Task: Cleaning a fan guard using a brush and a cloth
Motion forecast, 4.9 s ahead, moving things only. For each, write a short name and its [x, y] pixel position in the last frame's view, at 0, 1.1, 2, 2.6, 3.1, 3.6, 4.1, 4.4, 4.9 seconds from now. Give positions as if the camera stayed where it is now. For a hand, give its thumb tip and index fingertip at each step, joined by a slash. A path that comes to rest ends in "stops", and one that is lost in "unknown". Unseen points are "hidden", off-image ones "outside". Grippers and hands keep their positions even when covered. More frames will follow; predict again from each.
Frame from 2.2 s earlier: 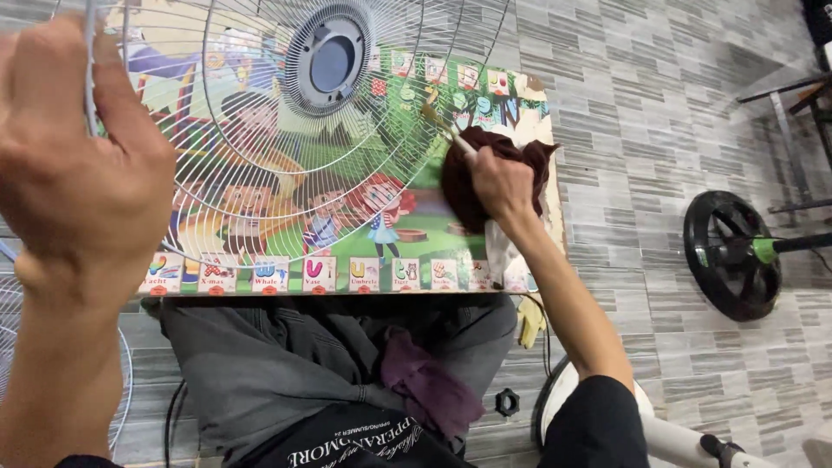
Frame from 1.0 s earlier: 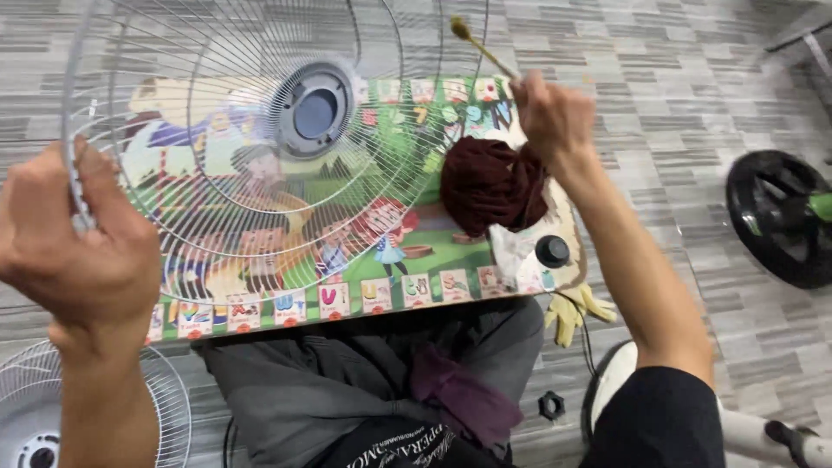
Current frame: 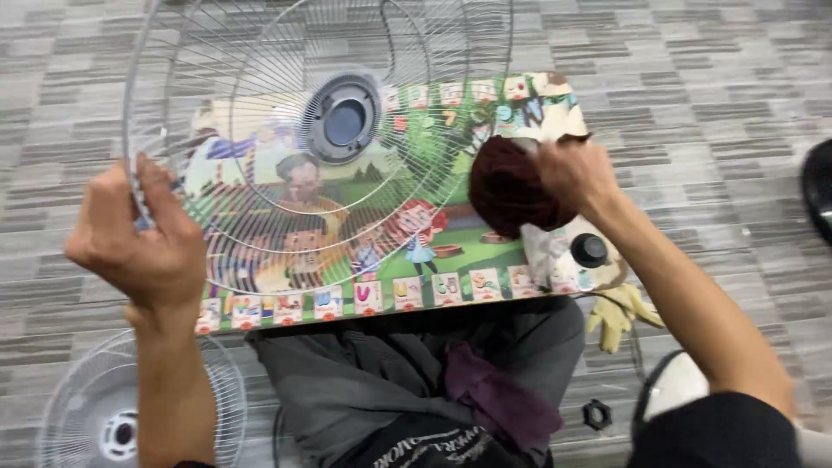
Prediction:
wire fan guard with blue-grey hub: [343, 121] [325, 125] [318, 129] [306, 128] [297, 138] [294, 137] [304, 125] [305, 124] [313, 120]
yellow and white toothbrush: [517, 143] [367, 201] [334, 166] [345, 149] [351, 173] [352, 181] [330, 210] [299, 219] [305, 214]
left hand: [141, 156]/[148, 174] [129, 172]/[142, 182] [122, 178]/[136, 182] [119, 186]/[114, 186] [126, 190]/[125, 188] [127, 190]/[121, 184] [120, 191]/[118, 192] [117, 190]/[118, 185] [117, 185]/[123, 178]
right hand: [531, 158]/[555, 168] [388, 205]/[405, 206] [362, 174]/[384, 177] [369, 159]/[398, 164] [372, 179]/[397, 184] [366, 189]/[386, 197] [335, 211]/[357, 219] [328, 229]/[347, 240] [329, 215]/[351, 216]

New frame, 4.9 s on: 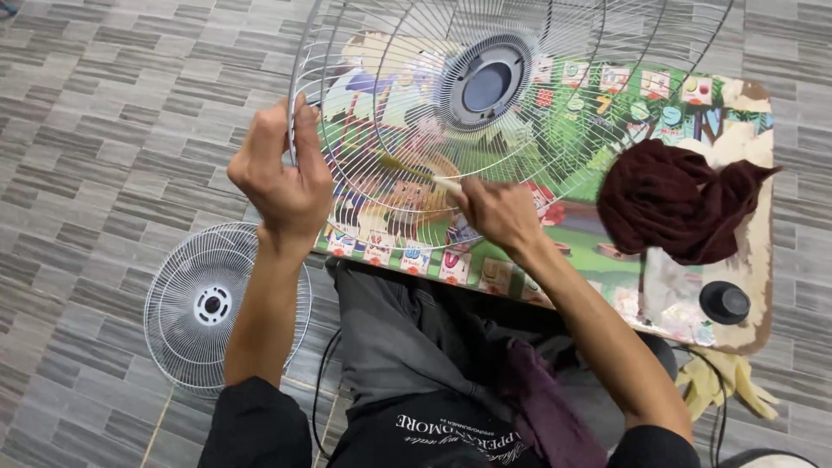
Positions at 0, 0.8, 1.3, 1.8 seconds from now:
wire fan guard with blue-grey hub: [486, 85] [515, 74] [485, 96] [487, 94]
yellow and white toothbrush: [429, 178] [508, 60] outside outside
left hand: [302, 104]/[306, 99] [316, 114]/[319, 119] [308, 118]/[309, 127] [310, 119]/[307, 128]
right hand: [451, 186]/[471, 194] [455, 89]/[467, 115] [562, 7]/[549, 43] outside/[706, 4]

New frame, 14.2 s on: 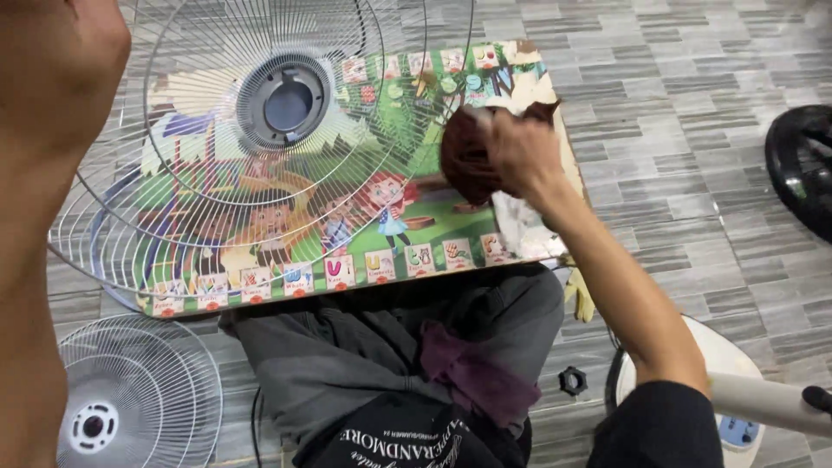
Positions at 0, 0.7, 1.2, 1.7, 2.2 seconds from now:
wire fan guard with blue-grey hub: hidden [319, 54] [267, 28] [243, 121] [236, 145]
yellow and white toothbrush: [465, 110] [606, 89] hidden hidden hidden
right hand: [480, 126]/[505, 135] [497, 140]/[537, 136] unknown

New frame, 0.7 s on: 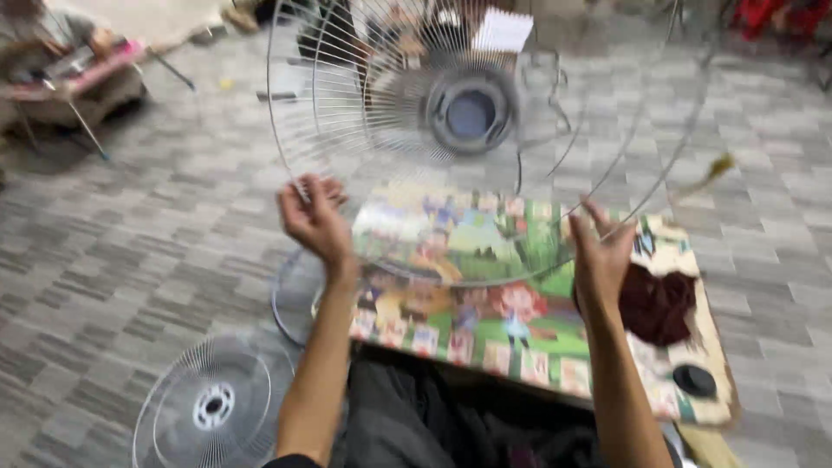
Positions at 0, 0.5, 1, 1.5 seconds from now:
wire fan guard with blue-grey hub: [469, 113] [448, 88] [418, 140] [408, 154]
left hand: [303, 170]/[306, 177] [235, 172]/[213, 126] [231, 160]/[260, 159] [261, 177]/[276, 171]

